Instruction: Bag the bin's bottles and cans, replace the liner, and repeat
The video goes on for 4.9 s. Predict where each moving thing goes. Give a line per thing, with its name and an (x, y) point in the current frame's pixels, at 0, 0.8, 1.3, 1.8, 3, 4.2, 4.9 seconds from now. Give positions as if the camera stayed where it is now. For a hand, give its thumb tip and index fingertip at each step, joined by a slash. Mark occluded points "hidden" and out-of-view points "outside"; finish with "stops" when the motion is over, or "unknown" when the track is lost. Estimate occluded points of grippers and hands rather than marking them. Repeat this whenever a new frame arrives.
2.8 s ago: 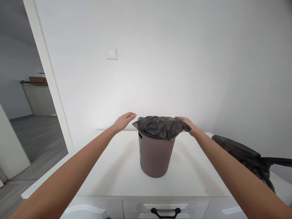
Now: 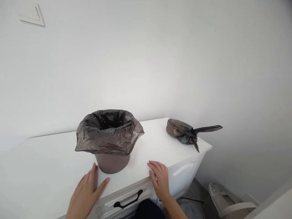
translucent dark trash bag: (182, 132) (184, 132) (188, 146) (122, 212) (101, 159) (108, 162) (109, 168)
left hand: (105, 179)/(96, 163) (139, 158)/(135, 150) (138, 165)/(138, 157) (120, 177)/(131, 164) (95, 151)/(94, 143) (90, 158)/(92, 152) (92, 165)/(103, 153)
right hand: (152, 171)/(148, 165) (191, 134)/(194, 130) (189, 133)/(189, 133) (133, 167)/(134, 165) (107, 140)/(112, 137) (116, 151)/(119, 149) (112, 154)/(117, 158)

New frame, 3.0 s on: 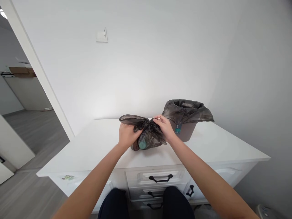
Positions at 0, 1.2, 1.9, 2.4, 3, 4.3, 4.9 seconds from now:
translucent dark trash bag: (146, 134) (150, 138) (151, 142) (150, 141) (150, 140) (149, 142) (156, 142)
left hand: (143, 127)/(141, 122) (137, 132)/(138, 129) (139, 137)/(144, 131) (139, 137)/(142, 137) (134, 140)/(137, 136) (139, 152)/(139, 144) (145, 158)/(148, 159)
right hand: (153, 119)/(154, 119) (157, 130)/(157, 130) (154, 132)/(157, 135) (154, 141)/(154, 141) (162, 144)/(160, 137) (170, 147)/(166, 137) (189, 137)/(190, 133)

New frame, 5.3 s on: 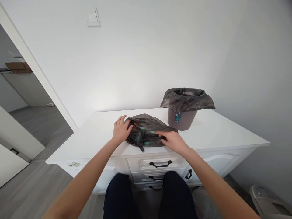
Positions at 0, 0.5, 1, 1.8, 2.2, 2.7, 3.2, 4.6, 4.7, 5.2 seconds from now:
translucent dark trash bag: (148, 131) (146, 132) (147, 131) (146, 129) (145, 141) stops
clear bottle with teal cap: hidden hidden hidden (146, 137) (143, 136) (131, 134) (122, 192) (64, 146) (62, 142) (63, 141)
clear bottle with teal cap: hidden hidden hidden (155, 139) (155, 138) (155, 142) (138, 167) (77, 128) (78, 129) (80, 131)
left hand: (133, 126)/(132, 122) (121, 131)/(117, 128) (143, 143)/(147, 141) (148, 139)/(142, 138) (144, 137)/(143, 134) (133, 135)/(128, 132) (115, 152)/(117, 142) (63, 122)/(61, 120) (60, 123)/(60, 121) (66, 128)/(60, 126)
right hand: (162, 139)/(155, 133) (186, 156)/(177, 157) (157, 149)/(147, 145) (155, 141)/(154, 135) (154, 141)/(156, 138) (157, 150)/(157, 145) (140, 147)/(140, 143) (73, 134)/(77, 120) (74, 133)/(80, 122) (76, 135)/(84, 124)

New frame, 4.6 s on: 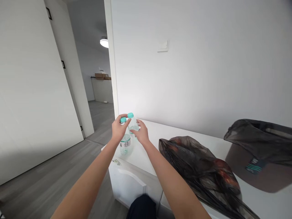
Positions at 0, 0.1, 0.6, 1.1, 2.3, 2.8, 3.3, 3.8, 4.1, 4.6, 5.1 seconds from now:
translucent dark trash bag: (201, 172) (201, 172) (201, 172) (201, 172) (207, 163) (206, 165) (209, 171) (208, 168) (202, 168) (204, 172) (207, 172)
clear bottle with teal cap: (125, 139) (124, 134) (122, 133) (125, 131) stops
orange soda can: hidden hidden hidden hidden (244, 177) (243, 177) (231, 158) (146, 127) (141, 130) stops
left hand: (130, 119)/(128, 116) (127, 119)/(126, 117) (127, 124)/(123, 120) (125, 144)/(123, 138) (171, 166)/(174, 163) (171, 165)/(174, 163) (170, 166)/(174, 164) (169, 171)/(172, 166) (171, 178)/(170, 177) (171, 178)/(173, 170) (169, 174)/(173, 167)
right hand: (131, 130)/(135, 120) (131, 130)/(135, 121) (130, 131)/(136, 124) (151, 154)/(151, 147) (239, 177)/(251, 173) (252, 184)/(253, 169) (247, 162)/(242, 143) (145, 126)/(148, 117) (138, 130)/(141, 121) (170, 152)/(169, 154) (182, 152)/(171, 148)

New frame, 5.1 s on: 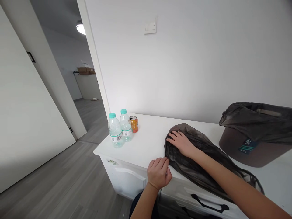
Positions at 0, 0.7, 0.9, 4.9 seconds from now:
translucent dark trash bag: (205, 159) (203, 167) (199, 163) (199, 152)
orange soda can: hidden (182, 135) (179, 127) (141, 127)
left hand: (168, 168)/(171, 160) (168, 168)/(171, 161) (169, 168)/(170, 161) (153, 144)/(154, 137)
right hand: (179, 143)/(168, 140) (179, 134)/(182, 128) (183, 122)/(184, 117) (253, 160)/(254, 160)

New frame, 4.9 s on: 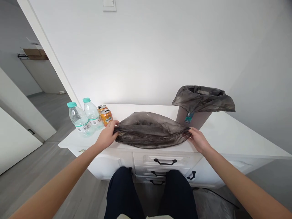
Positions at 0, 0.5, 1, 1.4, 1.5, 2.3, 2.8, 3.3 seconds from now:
translucent dark trash bag: (151, 130) (149, 138) (149, 142) (146, 148) (143, 145) (143, 137) (142, 129) (143, 127)
left hand: (117, 132)/(119, 125) (109, 148)/(106, 149) (111, 158)/(109, 159) unknown
right hand: (186, 129)/(187, 130) (194, 127)/(192, 127) (134, 126)/(132, 122) (136, 118)/(136, 116) (136, 118)/(136, 114) (141, 122)/(138, 119) (146, 113)/(147, 110) (181, 143)/(178, 137)

